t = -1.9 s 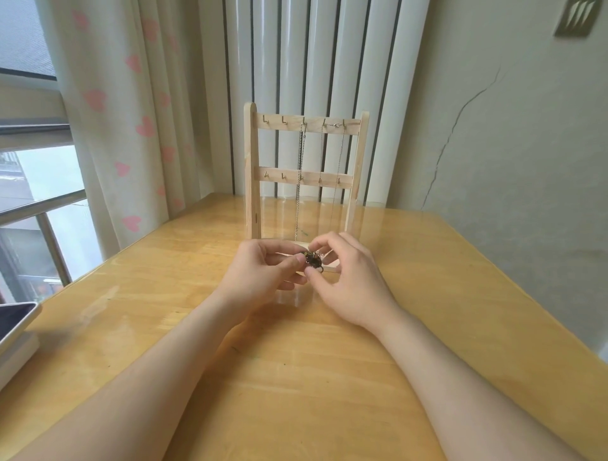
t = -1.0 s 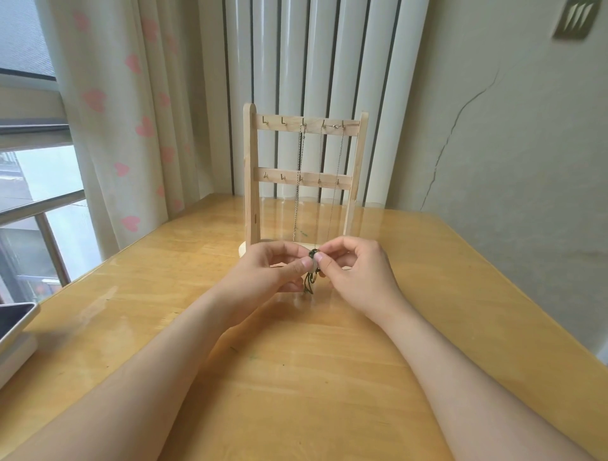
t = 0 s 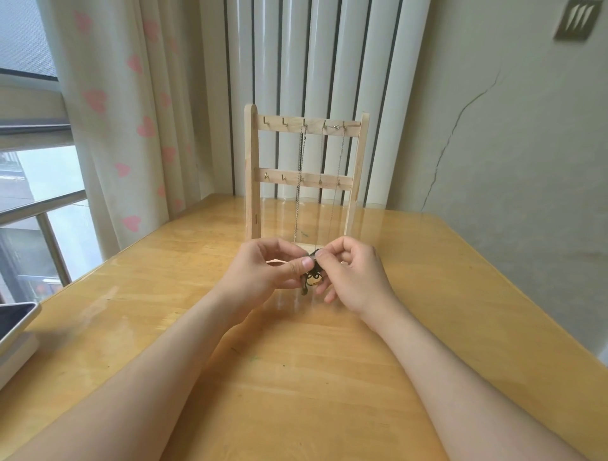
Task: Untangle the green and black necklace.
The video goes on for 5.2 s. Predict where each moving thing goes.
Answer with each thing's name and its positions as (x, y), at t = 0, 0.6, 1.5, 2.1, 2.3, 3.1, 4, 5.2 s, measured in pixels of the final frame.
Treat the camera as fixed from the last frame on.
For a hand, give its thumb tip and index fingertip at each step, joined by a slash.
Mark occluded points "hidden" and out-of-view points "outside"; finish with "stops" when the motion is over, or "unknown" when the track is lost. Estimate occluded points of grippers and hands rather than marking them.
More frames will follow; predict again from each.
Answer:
tangled green and black cord necklace: (312, 271) (306, 265) (290, 258) (299, 264) (298, 265) (310, 268) (309, 276) (304, 274)
left hand: (311, 264)/(304, 262) (299, 256)/(294, 261) (282, 240)/(288, 244) (295, 245)/(305, 258) (294, 243)/(302, 257) (309, 263)/(312, 254) (307, 272)/(305, 272) (298, 264)/(296, 275)
right hand: (319, 252)/(322, 259) (315, 261)/(319, 255) (319, 255)/(314, 252) (327, 250)/(320, 245) (318, 265)/(311, 267) (314, 263)/(312, 265) (316, 271)/(313, 270) (311, 281)/(313, 265)

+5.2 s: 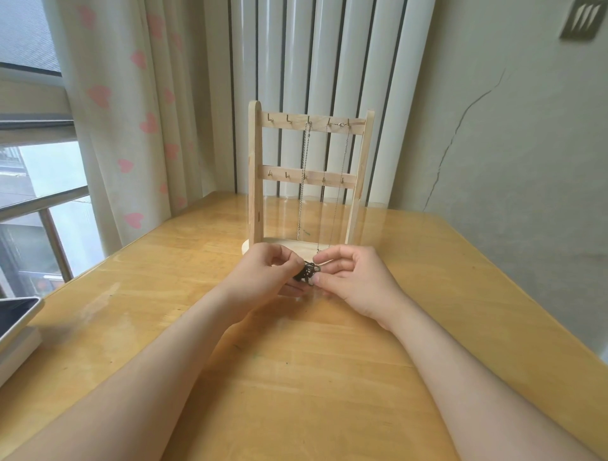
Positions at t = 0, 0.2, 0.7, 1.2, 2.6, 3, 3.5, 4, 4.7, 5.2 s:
tangled green and black cord necklace: (307, 272) (306, 277) (305, 281) (304, 273) (320, 262) (311, 266) (314, 263) (309, 271) (307, 274) (314, 271)
left hand: (301, 261)/(299, 273) (297, 265)/(301, 274) (303, 265)/(299, 274) (297, 255)/(297, 262) (310, 254)/(306, 270) (306, 254)/(307, 268) (306, 268)/(308, 258) (298, 269)/(302, 268) (300, 268)/(296, 267) (304, 277)/(307, 278)
right hand: (314, 279)/(316, 263) (315, 279)/(318, 262) (317, 280)/(311, 270) (318, 272)/(314, 269) (321, 258)/(324, 253) (315, 262)/(314, 252) (316, 273)/(319, 259) (316, 271)/(311, 261) (313, 271)/(307, 264) (318, 269)/(316, 267)

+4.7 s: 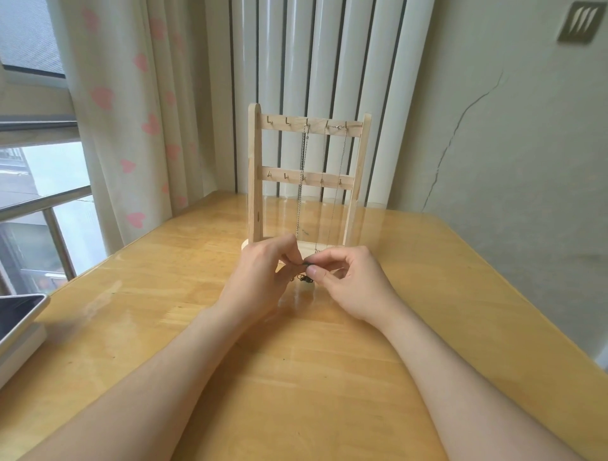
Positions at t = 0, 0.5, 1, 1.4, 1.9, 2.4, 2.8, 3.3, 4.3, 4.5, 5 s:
tangled green and black cord necklace: (305, 273) (312, 270) (312, 281) (319, 277) (322, 277) (318, 280) (321, 276) (326, 270) (316, 276) stops
left hand: (298, 267)/(294, 266) (302, 276)/(305, 277) (307, 264)/(303, 280) (303, 267)/(298, 279) (305, 267)/(304, 268) (297, 274)/(301, 268) (306, 267)/(314, 277) (322, 280)/(324, 274) (312, 275)/(315, 268) (310, 272)/(312, 259) (309, 273)/(316, 272)
right hand: (310, 270)/(305, 264) (316, 269)/(314, 266) (317, 270)/(313, 276) (328, 268)/(311, 280) (326, 265)/(324, 265) (324, 273)/(320, 275) (331, 258)/(325, 262) (350, 249)/(350, 246) (330, 272)/(324, 268) (335, 269)/(328, 258) (326, 270)/(325, 276)

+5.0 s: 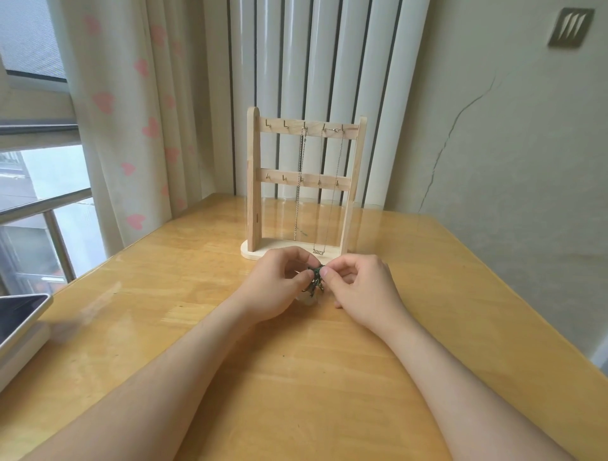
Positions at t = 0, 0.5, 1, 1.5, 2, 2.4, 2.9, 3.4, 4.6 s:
left hand: (308, 272)/(314, 271) (312, 275)/(313, 274) (308, 261)/(312, 270) (310, 257)/(309, 265) (309, 262)/(305, 268) (317, 251)/(311, 261) (316, 258)/(316, 266) (290, 235)/(290, 239) (296, 248)/(291, 257)
right hand: (324, 269)/(323, 275) (325, 270)/(321, 279) (328, 262)/(325, 270) (326, 266)/(326, 275) (326, 272)/(323, 280) (328, 273)/(329, 284) (327, 271)/(321, 279) (339, 264)/(328, 271) (324, 283)/(319, 269)

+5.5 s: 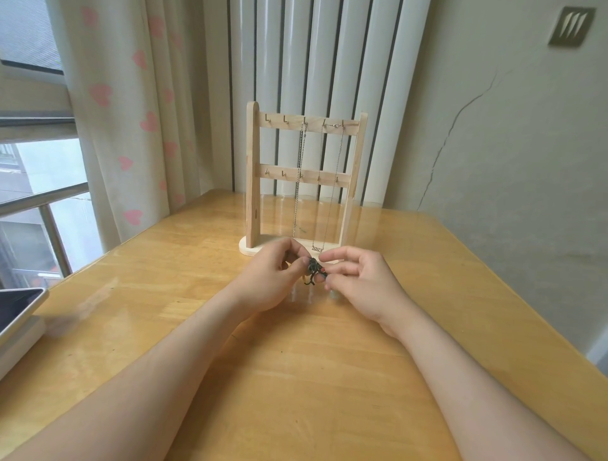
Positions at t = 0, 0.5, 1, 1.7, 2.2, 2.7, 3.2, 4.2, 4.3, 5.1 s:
left hand: (304, 257)/(306, 263) (308, 262)/(315, 267) (317, 263)/(314, 266) (306, 253)/(307, 272) (297, 249)/(294, 251) (319, 269)/(325, 259) (318, 274)/(314, 266) (313, 265)/(316, 271) (315, 259)/(316, 270) (299, 244)/(303, 261)
right hand: (332, 282)/(321, 262) (329, 267)/(326, 254) (329, 269)/(325, 250) (323, 276)/(320, 277) (331, 266)/(327, 263) (342, 268)/(329, 259) (335, 256)/(331, 258) (349, 244)/(343, 237) (345, 248)/(342, 238) (328, 259)/(328, 261)

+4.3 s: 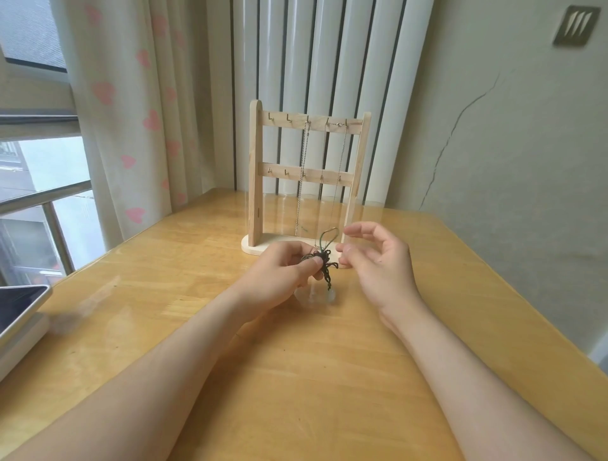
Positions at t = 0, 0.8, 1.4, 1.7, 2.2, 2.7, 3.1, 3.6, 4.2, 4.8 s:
tangled green and black cord necklace: (324, 259) (315, 259) (322, 265) (319, 268) (316, 259) (310, 256) (309, 265) (300, 260) (309, 277) (314, 270)
left hand: (318, 258)/(319, 268) (302, 243)/(306, 259) (322, 255)/(316, 265) (318, 258)/(316, 265) (314, 252)/(313, 259) (293, 252)/(295, 259) (295, 254)/(291, 254) (274, 251)/(289, 250) (294, 260)/(302, 254) (302, 252)/(311, 243)
right hand: (348, 247)/(345, 237) (331, 258)/(331, 260) (334, 250)/(328, 260) (330, 252)/(328, 258) (318, 267)/(323, 267) (348, 240)/(351, 242) (322, 262)/(315, 267) (347, 238)/(361, 268) (325, 273)/(325, 267) (338, 258)/(321, 262)

